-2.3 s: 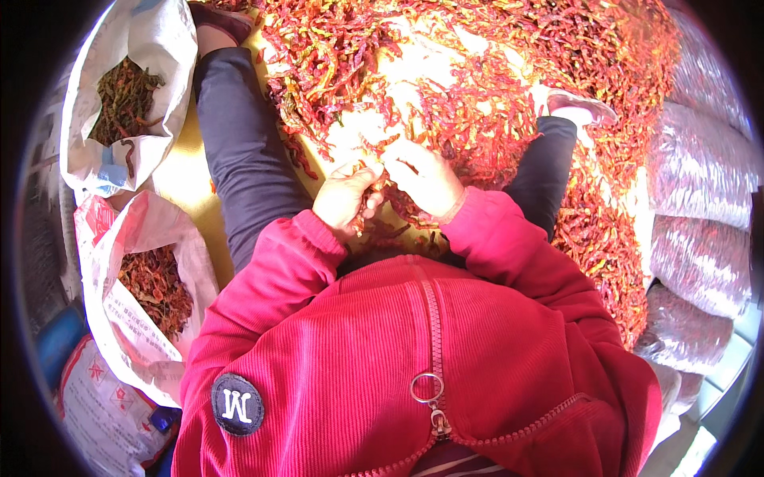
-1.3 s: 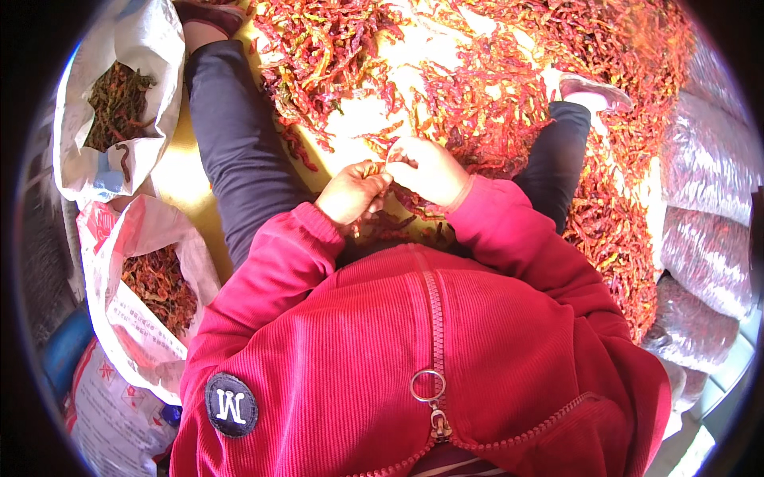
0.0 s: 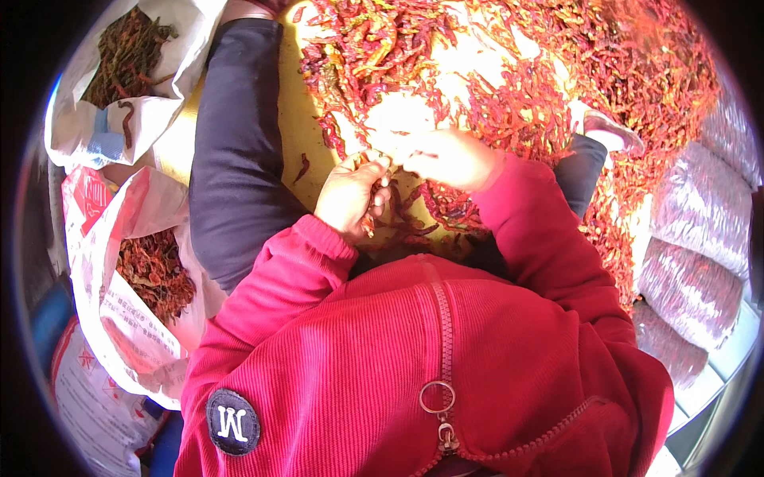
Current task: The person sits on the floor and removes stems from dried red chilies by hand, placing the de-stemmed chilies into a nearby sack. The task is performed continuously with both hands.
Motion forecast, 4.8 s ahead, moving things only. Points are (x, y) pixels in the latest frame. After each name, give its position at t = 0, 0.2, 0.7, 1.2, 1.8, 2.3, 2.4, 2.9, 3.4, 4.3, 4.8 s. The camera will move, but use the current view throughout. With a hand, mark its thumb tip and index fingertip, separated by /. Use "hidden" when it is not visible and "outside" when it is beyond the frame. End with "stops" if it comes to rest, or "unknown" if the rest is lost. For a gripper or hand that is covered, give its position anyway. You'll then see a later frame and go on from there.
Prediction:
bunch of dried chilies: (374, 203) (367, 216) (352, 208) (363, 215) (354, 205) (359, 209) (357, 210) (352, 201) (351, 200) (348, 200) (360, 201)
yellow-green dried chili: hidden hidden hidden (383, 108) (390, 105) (395, 120) (397, 117) hidden hidden hidden hidden
left hand: (384, 160)/(388, 166) (383, 172)/(388, 180) (376, 175)/(374, 187) (385, 176)/(383, 188) (372, 166)/(372, 174) (377, 173)/(379, 179) (376, 174)/(379, 182) (374, 170)/(369, 185) (371, 172)/(370, 183) (349, 154)/(355, 162) (359, 156)/(368, 148)
right hand: (402, 156)/(394, 151) (361, 117)/(359, 107) (346, 101)/(363, 90) (398, 95)/(395, 99) (401, 112)/(395, 107) (412, 121)/(420, 119) (417, 116)/(425, 115) (217, 7)/outside (357, 66)/(360, 64) (313, 95)/(316, 82) (341, 103)/(344, 97)

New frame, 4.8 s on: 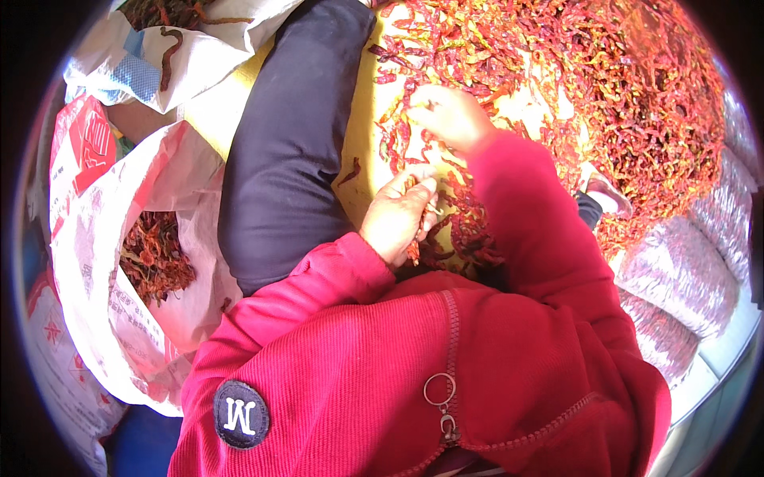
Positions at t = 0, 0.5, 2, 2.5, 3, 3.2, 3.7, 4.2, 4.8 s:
bunch of dried chilies: (419, 224) (418, 225) (432, 229) (434, 235) (428, 230) (433, 224) (433, 233) (432, 236) (429, 217)
pale yellow dried chili: hidden (427, 173) (452, 220) (455, 231) hidden hidden hidden hidden hidden
left hand: (431, 181)/(438, 175) (433, 182)/(440, 191) (445, 218)/(456, 215) (447, 228)/(458, 224) (441, 214)/(453, 208) (443, 207)/(457, 189) (446, 221)/(456, 217) (443, 222)/(458, 217) (439, 199)/(446, 190)
right hand: (413, 118)/(414, 112) (451, 161)/(432, 152) (438, 155)/(427, 139) (438, 126)/(435, 116) (432, 110)/(435, 108) (463, 185)/(465, 179) (471, 153)/(465, 147) (471, 142)/(465, 136) (459, 172)/(454, 156)

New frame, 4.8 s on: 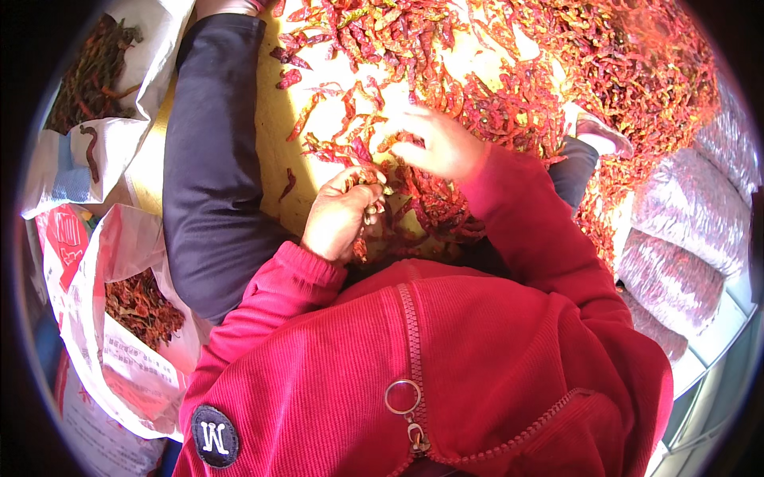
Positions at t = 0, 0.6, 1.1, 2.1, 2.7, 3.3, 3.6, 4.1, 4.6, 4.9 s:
bunch of dried chilies: (369, 212) (381, 236) (387, 233) (381, 243) (381, 238) (377, 225) (374, 216) (367, 203) (387, 226) (390, 230)
yellow-orange dried chili: hidden hidden hidden hidden hidden (371, 88) (403, 122) (389, 162) (403, 194) hidden
cluster of loose red chilies: (340, 134) (340, 134) (359, 109) (427, 161) hidden hidden hidden hidden hidden hidden
left hand: (377, 188)/(382, 176) (389, 217)/(395, 210) (389, 232)/(401, 226) (394, 228)/(397, 224) (401, 201)/(397, 217) (394, 193)/(394, 208) (383, 180)/(388, 184) (375, 172)/(383, 173) (402, 201)/(406, 208) (407, 216)/(407, 223)
right hand: (398, 151)/(388, 135) (472, 150)/(472, 146) (336, 149)/(325, 142) (418, 99)/(417, 76) (397, 112)/(389, 97) (372, 108)/(379, 99) (400, 147)/(398, 131) (399, 185)/(401, 170) (414, 195)/(411, 188) (411, 176)/(415, 177)

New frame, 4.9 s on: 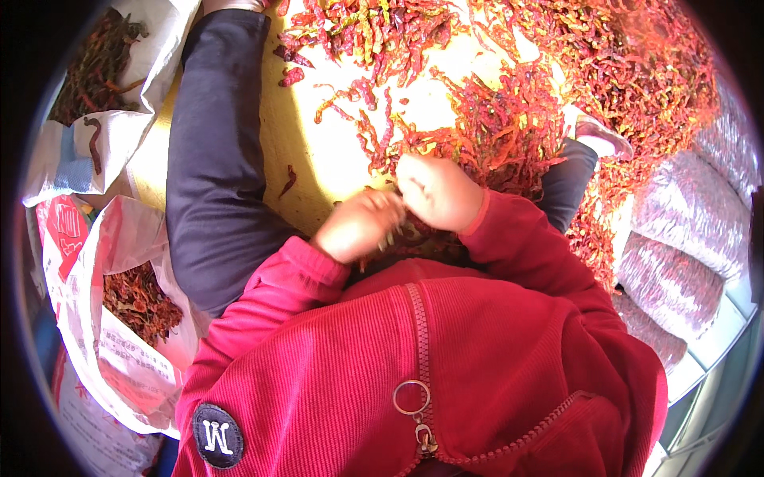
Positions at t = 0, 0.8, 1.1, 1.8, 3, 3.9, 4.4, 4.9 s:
bunch of dried chilies: (389, 229) (393, 239) (401, 241) (396, 234) (405, 237) (369, 206) (374, 212) (381, 216)
green dried chili: hidden hidden hidden (389, 43) (99, 86) hidden hidden hidden
pale red dried chili: hidden hidden hidden hidden hidden (374, 145) (386, 185) (394, 190)
handful of loose red chilies: hidden hidden hidden hidden hidden (305, 45) (304, 43) (365, 100)
left hand: (406, 216)/(406, 223) (408, 233)/(414, 240) (413, 240)/(421, 243) (408, 236)/(413, 236) (412, 242)/(418, 243) (378, 178)/(384, 162) (385, 193)/(391, 186) (390, 199)/(402, 189)
right hand: (410, 176)/(415, 177) (364, 53)/(357, 46) (383, 102)/(382, 95) (387, 51)/(397, 38) outside (395, 137)/(386, 132) (302, 63)/(291, 40) (398, 122)/(385, 121)

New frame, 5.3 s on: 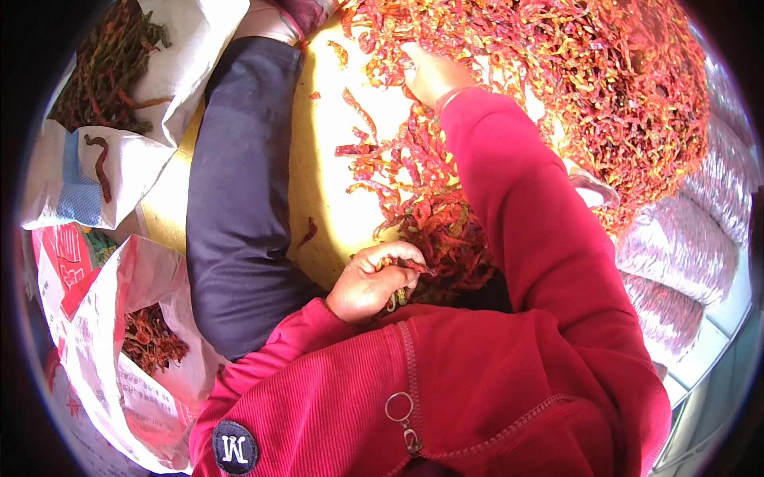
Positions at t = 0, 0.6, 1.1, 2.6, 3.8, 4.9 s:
bunch of dried chilies: (399, 286) (405, 285) (401, 282) (400, 266) (391, 269) (413, 261)
left hand: (408, 275)/(422, 265) (422, 262)/(427, 264) (417, 261)/(422, 265) (409, 241)/(416, 225) (398, 230)/(405, 230) (421, 253)/(427, 256)
right hand: (410, 69)/(409, 53) (428, 95)/(428, 91) (423, 107)/(427, 101) (423, 215)/(426, 209) (384, 183)/(387, 164) (442, 245)/(438, 246)

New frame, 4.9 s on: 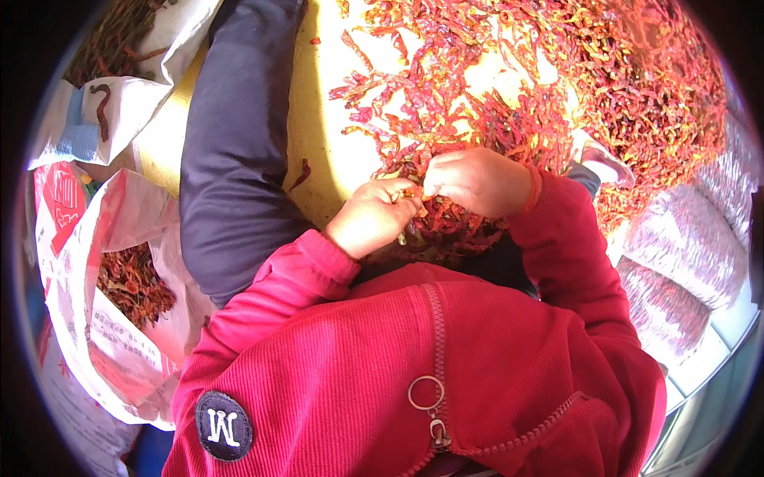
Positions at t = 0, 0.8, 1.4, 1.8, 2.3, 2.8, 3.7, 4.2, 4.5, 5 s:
bunch of dried chilies: (408, 209) (405, 220) (386, 213) (397, 235) (233, 250) (223, 264) (368, 271) (373, 272) (364, 276) (135, 286)
handful of loose red chilies: (384, 105) (384, 105) (384, 105) (384, 105) (406, 119) (409, 168) (435, 184) (435, 184) (435, 184) hidden
left hand: (417, 199)/(425, 204) (420, 211)/(427, 218) (397, 180)/(410, 173) (418, 208)/(427, 195) (222, 229)/(228, 213) (216, 248)/(227, 224) (381, 266)/(394, 238) (390, 252)/(397, 254) (383, 246)/(392, 246) (124, 272)/(123, 259)
right hand: (439, 188)/(435, 190) (394, 96)/(387, 89) (433, 125)/(419, 117) (431, 206)/(432, 206) (398, 130)/(389, 107) (434, 166)/(428, 158) (413, 251)/(417, 246) (407, 262)/(414, 259) (412, 298)/(420, 296) (394, 157)/(380, 137)

